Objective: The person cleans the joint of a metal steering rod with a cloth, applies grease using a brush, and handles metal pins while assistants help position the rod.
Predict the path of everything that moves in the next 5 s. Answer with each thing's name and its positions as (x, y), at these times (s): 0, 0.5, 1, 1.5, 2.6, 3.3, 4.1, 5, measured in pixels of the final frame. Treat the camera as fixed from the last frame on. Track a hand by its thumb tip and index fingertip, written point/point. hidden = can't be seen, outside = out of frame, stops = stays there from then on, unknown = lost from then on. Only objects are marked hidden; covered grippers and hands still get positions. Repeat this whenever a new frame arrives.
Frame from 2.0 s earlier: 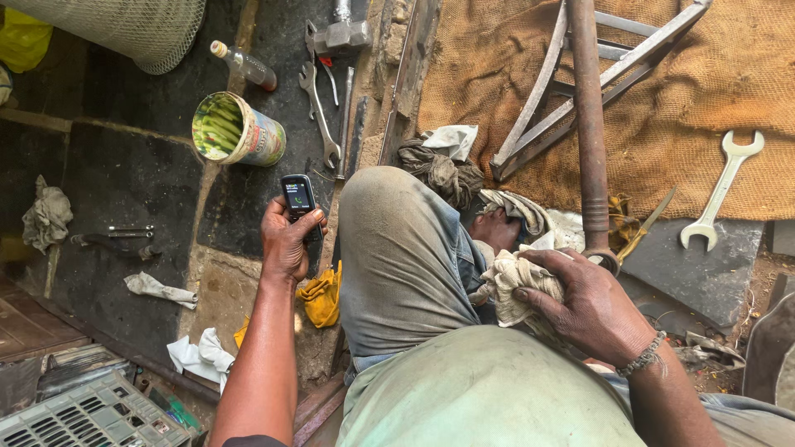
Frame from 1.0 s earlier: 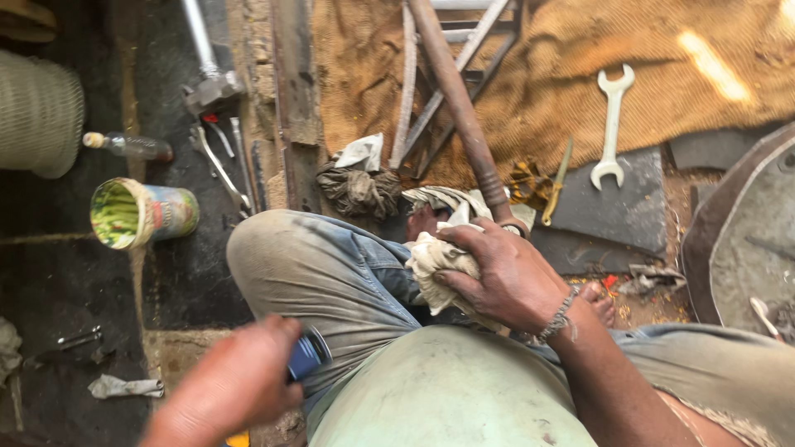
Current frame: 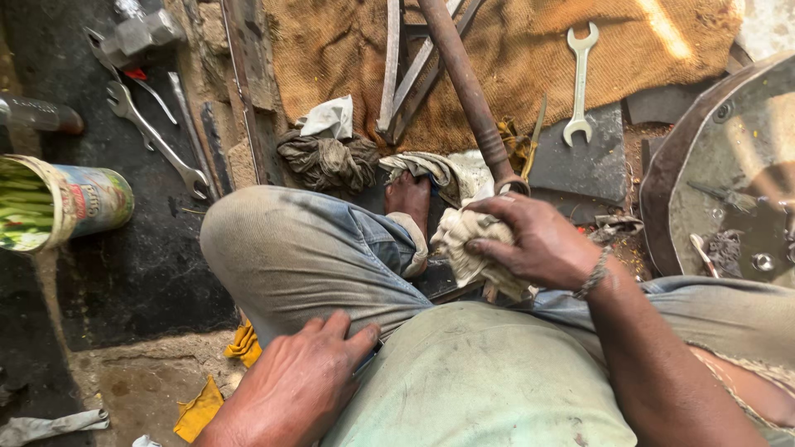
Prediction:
small dark blue mobile phone: (365, 363) (356, 359) (346, 355) (345, 334) (369, 319) stops
crumpled off-white rag: (472, 248) (505, 259) (506, 262) (505, 265) (437, 72) (330, 22) (337, 79) (337, 79)
rusty metal steering rod: (470, 89) (470, 89) (470, 89) (470, 89) (470, 89) (474, 66) (478, 28) outside
yellow-handled knife: (533, 143) (533, 143) (533, 143) (533, 143) (533, 143) (533, 143) (533, 143) (555, 121)
left hand: (339, 369)/(365, 335) (352, 385)/(376, 338) (333, 389)/(347, 307) (341, 365)/(351, 286) (456, 74)/(457, 22) (380, 31)/outside (440, 96)/(428, 109) (493, 122)/(469, 86)
right hand: (471, 247)/(470, 210) (503, 261)/(504, 218) (501, 264)/(508, 223) (500, 263)/(504, 225) (498, 113)/(481, 79) (548, 176)/(524, 180) (536, 143)/(528, 151) (529, 166)/(545, 151)

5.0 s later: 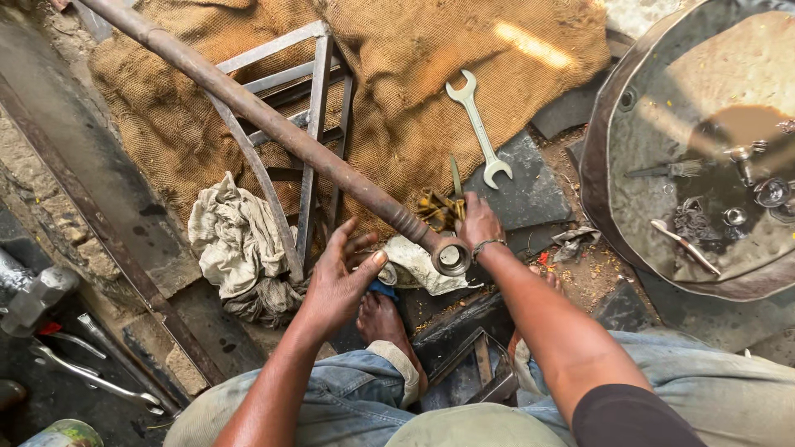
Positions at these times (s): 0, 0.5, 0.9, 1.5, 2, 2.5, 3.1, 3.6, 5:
rusty metal steering rod: (273, 124) (273, 124) (273, 124) (279, 138) (302, 154) (309, 156) (319, 163) stops
yellow-handled knife: (457, 189) (477, 209) (476, 202) (445, 236) (484, 230) (480, 264) (533, 231) (518, 213) (518, 238)
left hand: (382, 256)/(352, 218) (377, 251)/(352, 220) (364, 247)/(336, 234) (388, 199)/(387, 198) (389, 200)/(393, 198) (390, 198)/(387, 196) (394, 203)/(386, 195) stops
right hand: (461, 222)/(469, 202) (483, 233)/(498, 225) (500, 228)/(496, 217) (475, 240)/(467, 224) (514, 241)/(504, 225) (501, 280)/(494, 260) (506, 230)/(505, 231) (493, 207)/(489, 206) (463, 227)/(459, 219)

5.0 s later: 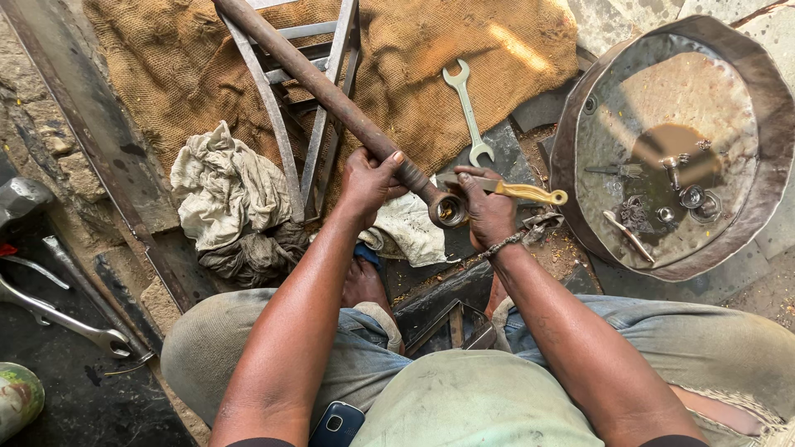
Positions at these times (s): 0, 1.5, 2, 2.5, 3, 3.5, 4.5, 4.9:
rusty metal steering rod: (335, 99) (338, 101) (342, 102) (341, 102) (339, 100) (346, 102) (345, 103) (352, 104)
right hand: (458, 174)/(453, 168) (453, 182)/(450, 176) (457, 179)/(453, 175) (452, 188)/(449, 183) (449, 184)/(446, 178) (446, 187)/(441, 179) (454, 183)/(449, 176) (453, 176)/(450, 169)

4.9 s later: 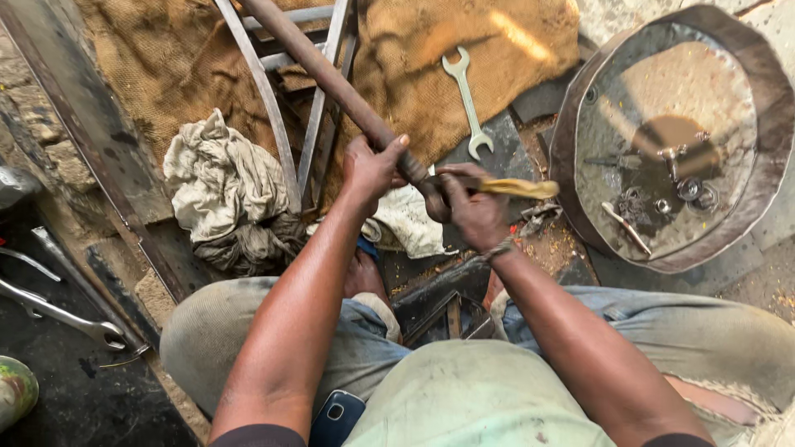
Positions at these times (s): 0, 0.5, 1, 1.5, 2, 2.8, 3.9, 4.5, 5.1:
yellow-handled knife: (496, 185) (508, 169) (497, 179) (499, 181) (450, 264) (488, 178) (506, 158) (493, 155) (503, 150)
right hand: (451, 171)/(448, 164) (456, 173)/(454, 169) (454, 173)/(449, 171) (455, 172)/(450, 168) (425, 220)/(415, 216) (452, 185)/(444, 185) (459, 169)/(455, 169) (454, 178)/(451, 178) (458, 172)/(455, 174)

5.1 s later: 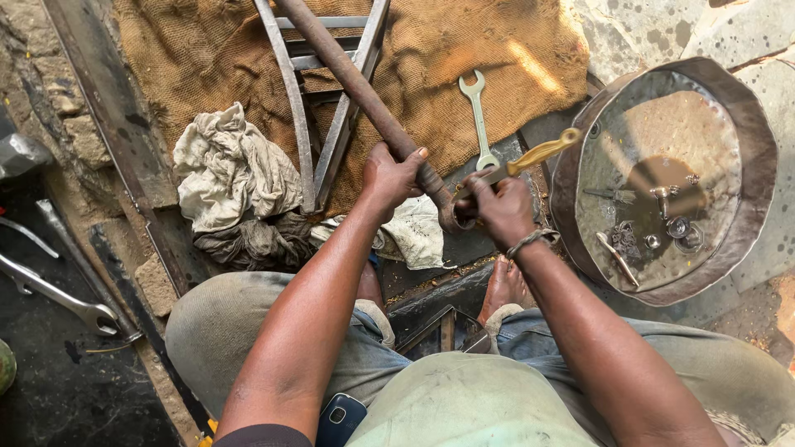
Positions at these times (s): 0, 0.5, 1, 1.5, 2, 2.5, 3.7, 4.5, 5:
rusty metal steering rod: (370, 104) (352, 85) (350, 81) (357, 89) (360, 91) (368, 96) (315, 28) (361, 91) (371, 100)
yellow-handled knife: (517, 165) (514, 179) (500, 180) (492, 172) (500, 172) (503, 179) (506, 167) (512, 168) (506, 172)
right hand: (471, 182)/(467, 184) (462, 189)/(459, 189) (457, 195)/(454, 195) (458, 189)/(455, 193) (461, 186)/(456, 189) (464, 187)/(461, 187) (463, 201)/(454, 190) (470, 181)/(464, 184) (468, 188)/(465, 188)

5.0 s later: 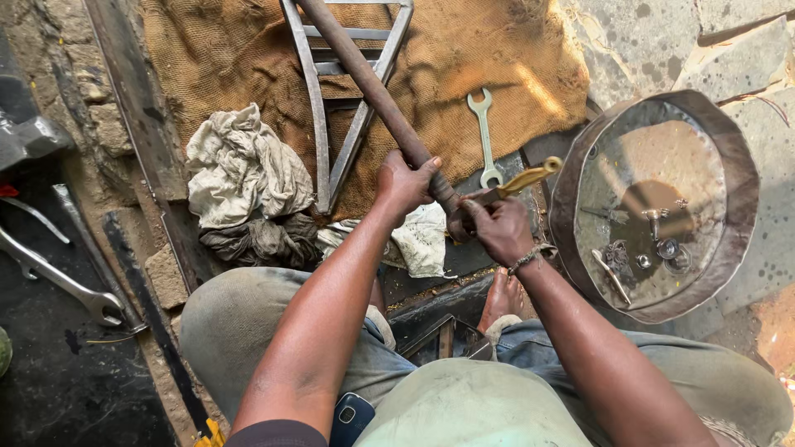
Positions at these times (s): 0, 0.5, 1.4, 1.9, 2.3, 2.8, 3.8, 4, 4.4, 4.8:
yellow-handled knife: (508, 187) (521, 190) (530, 186) (542, 185) (517, 193) (514, 193) stops
right hand: (471, 200)/(467, 200) (473, 199)/(468, 199) (485, 193)/(479, 196) (492, 187)/(485, 188) (477, 201)/(472, 201) stops

